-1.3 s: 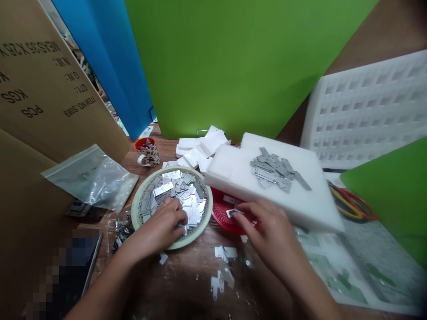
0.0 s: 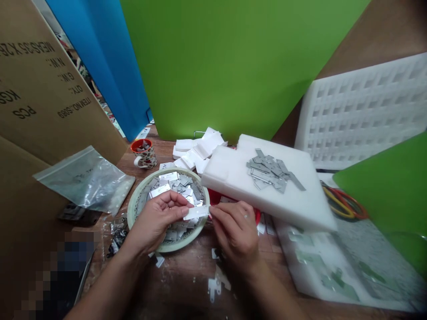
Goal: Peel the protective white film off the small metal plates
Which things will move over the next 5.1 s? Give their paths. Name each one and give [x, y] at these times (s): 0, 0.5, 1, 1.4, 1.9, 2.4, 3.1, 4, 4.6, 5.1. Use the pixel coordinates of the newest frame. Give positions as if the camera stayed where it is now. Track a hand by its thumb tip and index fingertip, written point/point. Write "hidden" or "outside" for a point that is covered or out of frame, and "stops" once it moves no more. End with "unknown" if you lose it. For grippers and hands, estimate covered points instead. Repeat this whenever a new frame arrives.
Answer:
small metal plate: [196, 212] [205, 212] hidden hidden hidden hidden hidden hidden hidden hidden
small metal plate: hidden hidden hidden hidden [190, 211] [225, 205] hidden hidden hidden hidden
small metal plate: hidden hidden hidden hidden hidden hidden [183, 201] [201, 219] hidden hidden
left hand: [190, 207]/[185, 204] [197, 210]/[194, 204] [161, 205]/[160, 207] [171, 211]/[168, 210] [187, 209]/[179, 220] [177, 202]/[177, 202] [181, 200]/[175, 202] [196, 212]/[192, 211] [160, 209]/[161, 209] [152, 238]/[161, 239]
right hand: [216, 217]/[209, 210] [223, 201]/[220, 194] [278, 169]/[278, 167] [246, 189]/[244, 189] [207, 208]/[201, 206] [233, 204]/[228, 204] [216, 213]/[211, 209] [218, 210]/[211, 206] [246, 211]/[243, 200] [233, 221]/[227, 211]

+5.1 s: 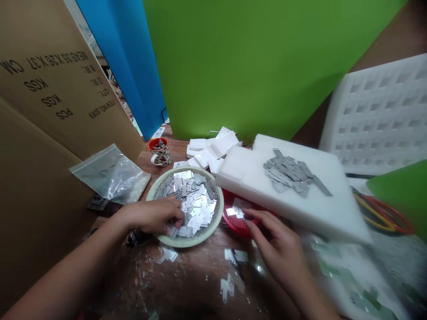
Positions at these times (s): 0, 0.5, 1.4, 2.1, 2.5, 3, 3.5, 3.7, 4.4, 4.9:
small metal plate: hidden hidden [214, 214] [223, 217] [272, 178] hidden hidden hidden hidden hidden
small metal plate: hidden hidden hidden hidden hidden hidden hidden hidden [207, 210] [219, 211]
right hand: [250, 222]/[243, 212] [242, 225]/[234, 218] [219, 223]/[216, 227] [242, 218]/[240, 210] [288, 181]/[289, 173] [283, 180]/[283, 178] [254, 203]/[250, 202] [235, 217]/[231, 216] [218, 220]/[214, 217] [243, 214]/[237, 206]

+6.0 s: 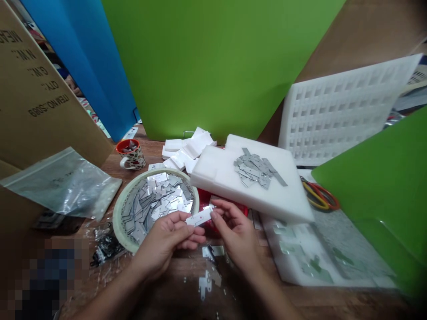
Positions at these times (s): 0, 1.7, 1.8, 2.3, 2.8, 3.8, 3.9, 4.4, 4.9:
small stack of metal plates: hidden hidden [174, 220] [177, 209] [187, 218] [200, 217] [196, 214] [194, 215] [199, 222]
small metal plate: hidden hidden hidden [200, 220] [236, 199] [249, 171] [249, 171] [249, 171] hidden
small metal plate: hidden hidden hidden hidden hidden hidden [210, 217] [238, 174] [236, 175]
right hand: [214, 211]/[213, 201] [179, 225]/[178, 220] [177, 225]/[179, 221] [202, 225]/[202, 223] [244, 200]/[237, 195] [212, 206]/[214, 213] [219, 202]/[220, 209] [250, 187]/[241, 181] [208, 210]/[206, 209]

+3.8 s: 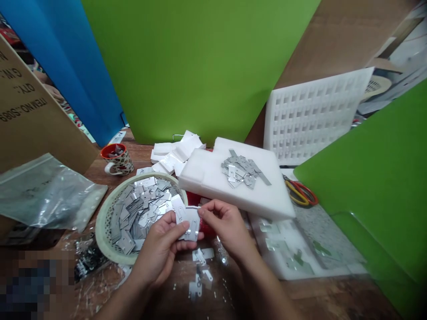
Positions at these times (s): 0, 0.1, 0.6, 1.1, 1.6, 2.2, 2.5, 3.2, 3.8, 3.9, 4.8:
small stack of metal plates: [186, 220] [183, 217] [181, 219] [186, 225] [177, 219] [170, 216] [179, 219] [175, 222] [178, 222] [181, 218] [191, 224]
small metal plate: hidden [196, 219] [223, 176] [221, 177] [221, 177] hidden hidden hidden hidden hidden hidden
small metal plate: hidden hidden hidden hidden hidden hidden hidden [192, 217] [215, 188] [230, 175] hidden
left hand: [193, 221]/[189, 219] [191, 219]/[188, 216] [190, 221]/[183, 221] [192, 222]/[192, 222] [185, 219]/[182, 221] [180, 218]/[172, 226] [187, 224]/[177, 233] [179, 219]/[174, 229] [182, 221]/[177, 225] [184, 221]/[178, 222] [187, 214]/[187, 202]
right hand: [197, 209]/[201, 216] [204, 204]/[206, 211] [235, 188]/[226, 183] [195, 213]/[193, 212] [202, 213]/[200, 212] [235, 186]/[230, 182] [234, 188]/[225, 181] [206, 236]/[197, 230] [223, 207]/[215, 198] [233, 191]/[226, 184] [205, 237]/[197, 234]

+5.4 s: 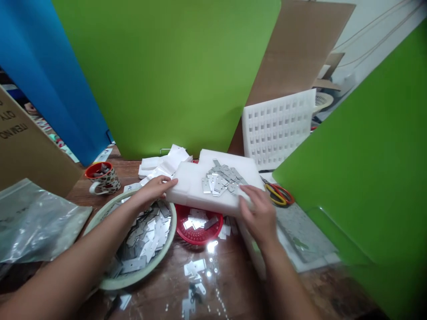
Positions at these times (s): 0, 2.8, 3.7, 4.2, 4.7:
left hand: [180, 178]/[175, 183] outside [143, 273]/[158, 257] [112, 279]/[120, 262] outside

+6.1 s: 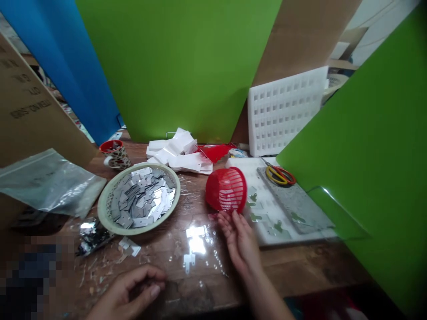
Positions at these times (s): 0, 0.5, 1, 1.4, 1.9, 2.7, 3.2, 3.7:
red plastic basket: [225, 190] [213, 189] [201, 201] stops
small metal plate: hidden hidden hidden [147, 185] [179, 227] [178, 229] [195, 205] [194, 203]
right hand: [231, 211]/[231, 211] [223, 217]/[221, 208] [216, 228]/[211, 215] [215, 236]/[210, 219] [190, 227]/[190, 222] [197, 231]/[188, 222] [205, 199]/[200, 200] [210, 199]/[209, 194]

